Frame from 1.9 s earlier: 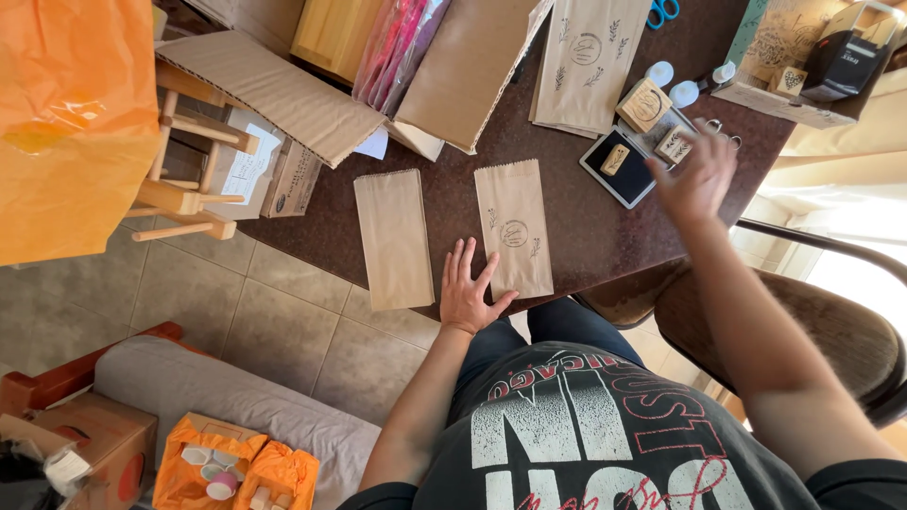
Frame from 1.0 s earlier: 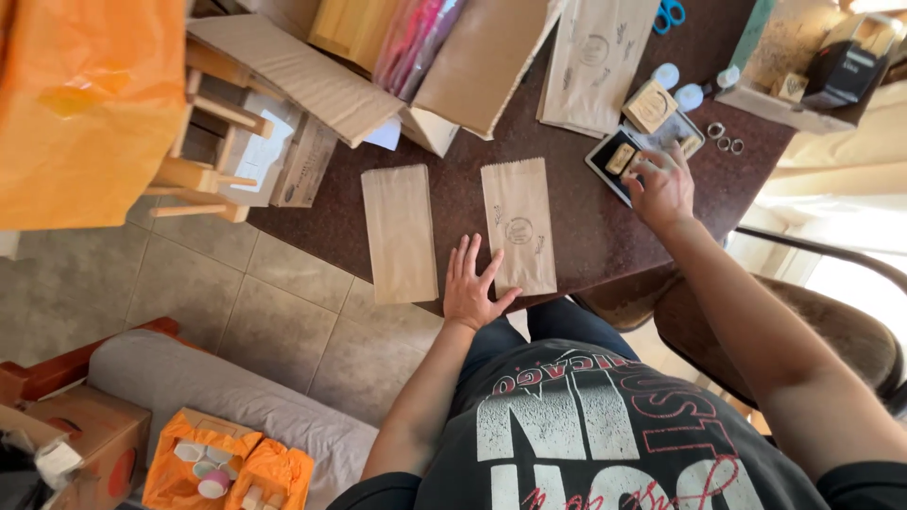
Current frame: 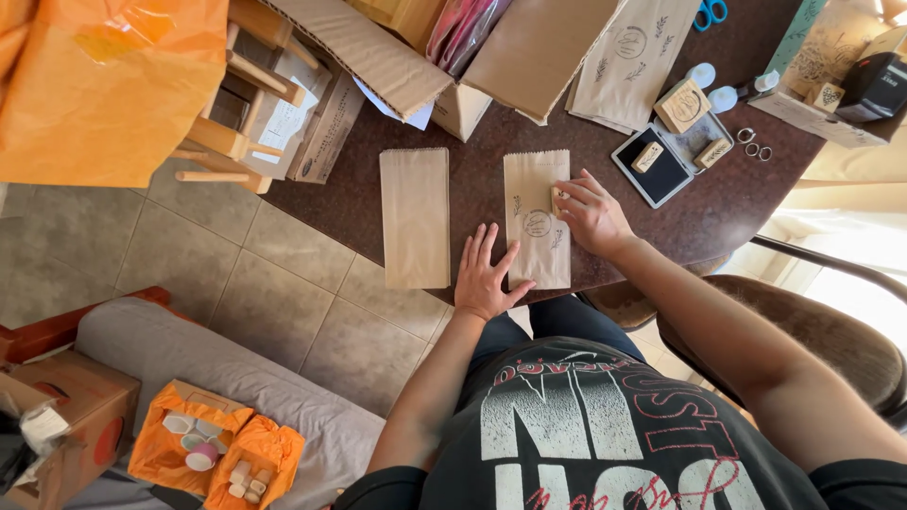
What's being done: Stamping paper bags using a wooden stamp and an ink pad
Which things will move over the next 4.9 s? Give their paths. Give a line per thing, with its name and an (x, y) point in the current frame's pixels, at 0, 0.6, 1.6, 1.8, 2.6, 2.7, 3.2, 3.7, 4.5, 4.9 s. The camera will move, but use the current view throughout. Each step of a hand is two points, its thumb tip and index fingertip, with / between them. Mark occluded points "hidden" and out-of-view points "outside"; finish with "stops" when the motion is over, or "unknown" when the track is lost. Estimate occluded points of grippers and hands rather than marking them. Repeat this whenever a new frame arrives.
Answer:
brown paper bag with logo and leaf prints: (537, 220) (537, 220) (537, 220) (537, 220) (537, 220) (537, 220) (537, 220) (537, 220) (578, 213) (638, 226)
small wooden leaf stamp (second): (558, 201) (682, 172) (697, 134) stops
small wooden leaf stamp (third): (713, 152) (713, 152) (664, 173) (664, 172) (526, 247) (522, 247) (572, 223) (672, 172) stops
left hand: (535, 282)/(519, 242) (537, 281)/(520, 241) (536, 281)/(519, 240) (537, 281)/(520, 240) (536, 289)/(501, 233) (537, 290)/(502, 234) (539, 289)/(502, 234) (535, 286)/(504, 234) (461, 240)/(507, 228) (508, 341)/(531, 314)
right hand: (551, 213)/(555, 204) (665, 173)/(696, 164) (650, 189)/(669, 175) (650, 189)/(668, 174) (529, 253)/(520, 249) (524, 256)/(520, 252) (566, 230)/(565, 223) (655, 195)/(697, 164) (603, 268)/(604, 259) (654, 305)/(656, 298)

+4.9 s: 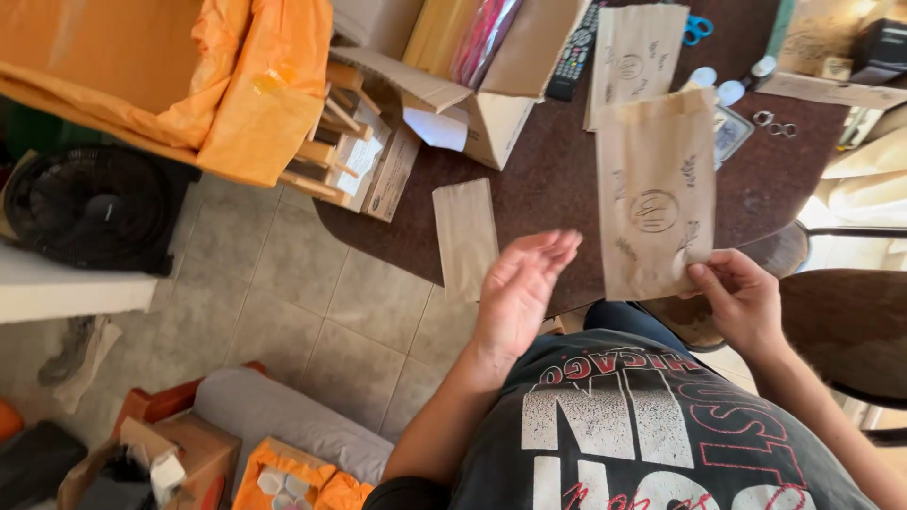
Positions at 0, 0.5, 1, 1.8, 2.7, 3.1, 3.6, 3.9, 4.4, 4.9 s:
brown paper bag with logo and leaf prints: (656, 195) (638, 194) (645, 182) (845, 89) (624, 72) stops
brown paper bag (second): (466, 238) (466, 238) (466, 238) (466, 238) (466, 238) (466, 238) (464, 241) (577, 229) (575, 218) (575, 218)
small wooden leaf stamp (third): (694, 164) (694, 164) (694, 164) (694, 164) (694, 164) (694, 164) (694, 164) (694, 164) (694, 164) (723, 136)
left hand: (538, 263)/(553, 239) (611, 251)/(622, 242) (627, 244)/(628, 235) (542, 220)/(546, 220) (472, 314)/(472, 270) (469, 299)/(473, 288) (470, 283)/(472, 281) (588, 297)/(586, 287) (578, 280)/(579, 252) (575, 280)/(579, 251)
right hand: (694, 269)/(695, 264) (690, 282)/(697, 271) (702, 282)/(711, 284) (822, 190)/(840, 183) (633, 137)/(654, 104) (601, 263)/(599, 251) (592, 288)/(586, 277) (586, 254)/(595, 240) (687, 182)/(710, 158) (709, 153)/(728, 129)

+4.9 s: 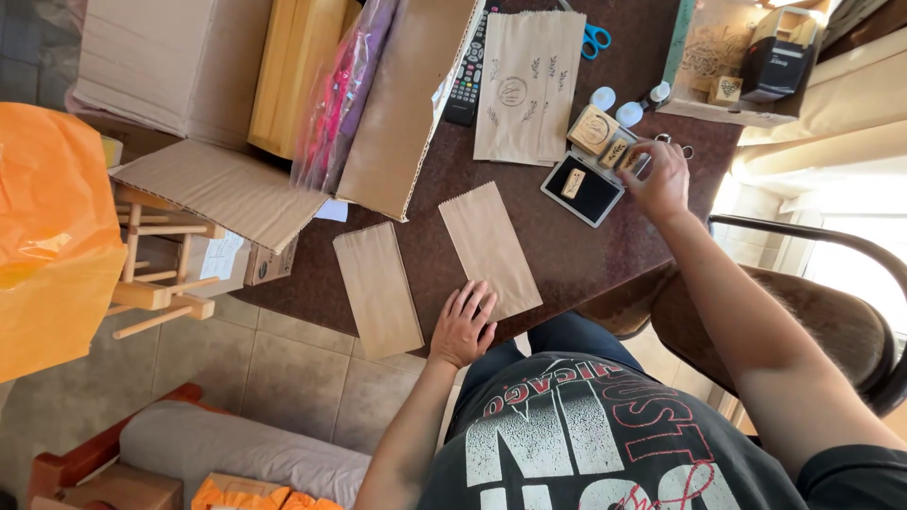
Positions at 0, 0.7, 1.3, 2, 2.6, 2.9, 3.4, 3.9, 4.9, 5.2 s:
large square wooden logo stamp: (592, 129) (592, 129) (634, 126) (599, 188) (582, 183) (513, 238) (493, 251) (516, 232) (602, 197) (602, 149)
small wooden leaf stamp (first): (572, 183) (603, 195) (604, 194) (527, 212) (480, 292) (497, 313) (490, 317) (498, 313) (519, 281) (550, 251)
left hand: (496, 323)/(497, 293) (496, 323)/(498, 294) (562, 254)/(571, 223) (533, 232)/(521, 197) (491, 307)/(470, 279) (506, 323)/(492, 294) (501, 327)/(486, 299) (507, 324)/(490, 295) (525, 296)/(508, 266) (551, 266)/(551, 230)
right hand: (620, 174)/(636, 152) (589, 202)/(608, 187) (616, 144)/(652, 111) (588, 209)/(600, 175) (580, 205)/(583, 179) (506, 244)/(500, 229) (503, 273)/(487, 251) (509, 249)/(510, 224) (600, 217)/(607, 182) (597, 174)/(608, 119)

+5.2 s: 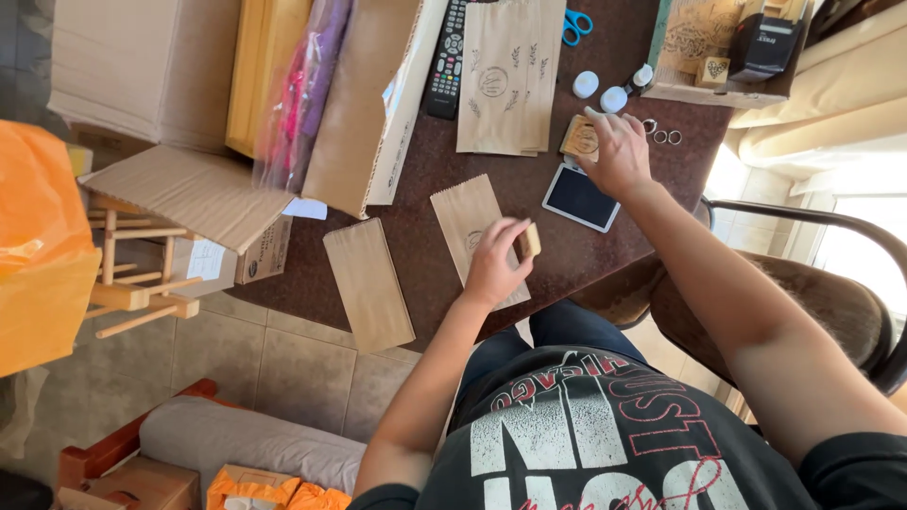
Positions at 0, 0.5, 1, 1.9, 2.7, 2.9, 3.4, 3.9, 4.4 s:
small wooden leaf stamp (first): (527, 242) (572, 234) (565, 200) (415, 248) (568, 215) (617, 188) (587, 173) stops
small wooden leaf stamp (third): (619, 153) (619, 153) (619, 153) (619, 153) (619, 153) (619, 153) (619, 153) (593, 196) (559, 214)
left hand: (530, 257)/(528, 221) (564, 245)/(570, 200) (472, 307)/(439, 241) (473, 303)/(422, 223) stops
right hand: (580, 162)/(586, 107) (559, 240)/(573, 228) (581, 196)/(586, 190) (456, 241)/(459, 236) (603, 198)/(625, 183) (644, 176)/(656, 170) (610, 177)/(627, 127) (589, 216)/(595, 192) (549, 222)/(555, 216)

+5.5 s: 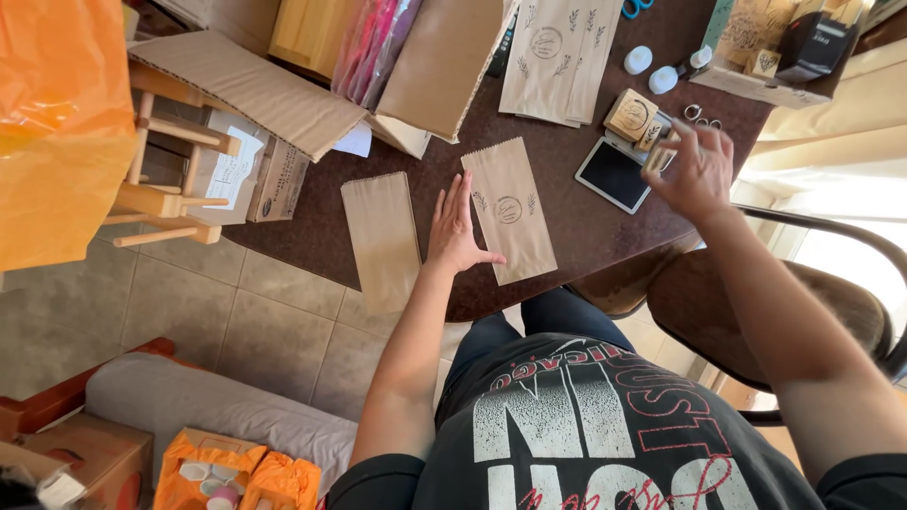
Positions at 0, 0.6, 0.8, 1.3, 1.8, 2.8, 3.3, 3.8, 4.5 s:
small wooden leaf stamp (second): (649, 136) (663, 135) (665, 136) (627, 169) (583, 194) (612, 197) (641, 249) (567, 259) (543, 266)
small wooden leaf stamp (third): (656, 160) (657, 132) (657, 132) (657, 132) (657, 132) (657, 132) (657, 132) (657, 132) (658, 144)
left hand: (502, 268)/(466, 176) (507, 264)/(468, 176) (507, 263)/(466, 176) (502, 267)/(468, 177) (498, 276)/(470, 178) (497, 275)/(472, 177) (540, 245)/(527, 203) (564, 278)/(578, 248) (545, 283)/(550, 251)
right hand: (644, 174)/(669, 120) (644, 136)/(657, 97) (658, 128)/(681, 87) (619, 181)/(625, 170) (587, 203)/(584, 209) (600, 213)/(620, 196) (629, 261)/(655, 235) (579, 252)/(592, 207) (654, 147)/(667, 139)

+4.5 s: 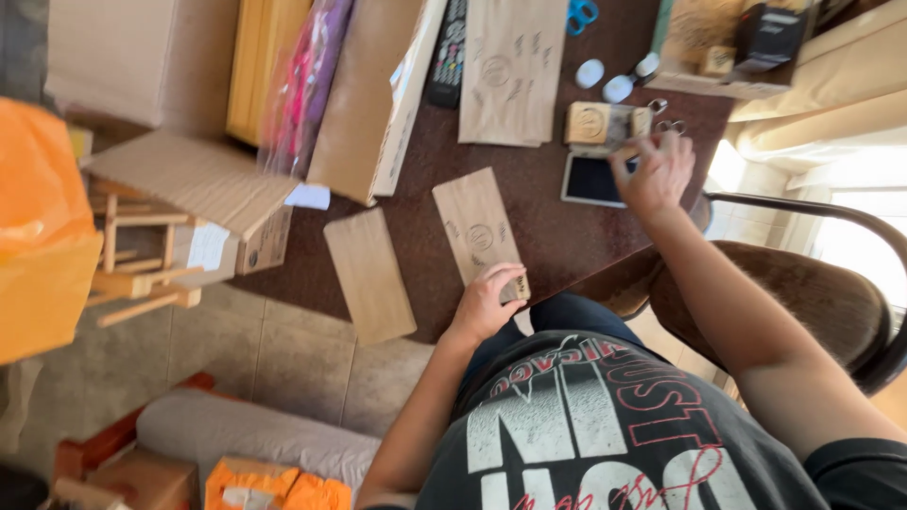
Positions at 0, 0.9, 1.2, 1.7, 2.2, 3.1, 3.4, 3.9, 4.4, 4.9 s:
brown paper bag (second): (479, 235) (479, 235) (479, 235) (479, 235) (479, 235) (477, 242) (477, 251) (506, 85) (498, 82) (498, 82)
plain brown paper bag: (370, 276) (370, 276) (370, 276) (370, 276) (370, 276) (370, 276) (370, 276) (370, 276) (370, 276) (386, 295)
small wooden leaf stamp (second): (520, 286) (552, 268) (570, 258) hidden hidden (657, 96) (657, 96) (657, 96) (657, 96) hidden
small wooden leaf stamp (third): (624, 153) (641, 209) (659, 194) hidden hidden (673, 99) (673, 99) (673, 99) (673, 99) hidden
left hand: (523, 302)/(524, 271) (561, 292)/(558, 250) (579, 280)/(575, 237) (677, 56)/(716, 10) (656, 85)/(703, 26) (491, 347)/(478, 305) (484, 355)/(473, 305) (391, 342)/(385, 302) (394, 341)/(386, 300) (386, 324)/(384, 310)
right hand: (619, 157)/(631, 147) (646, 202)/(647, 204) (657, 202)/(670, 176) (677, 69)/(699, 28) (671, 103)/(691, 53) (519, 283)/(531, 263) (527, 289)/(530, 284) (541, 129)/(545, 125) (361, 246)/(355, 215) (381, 282)/(390, 267)

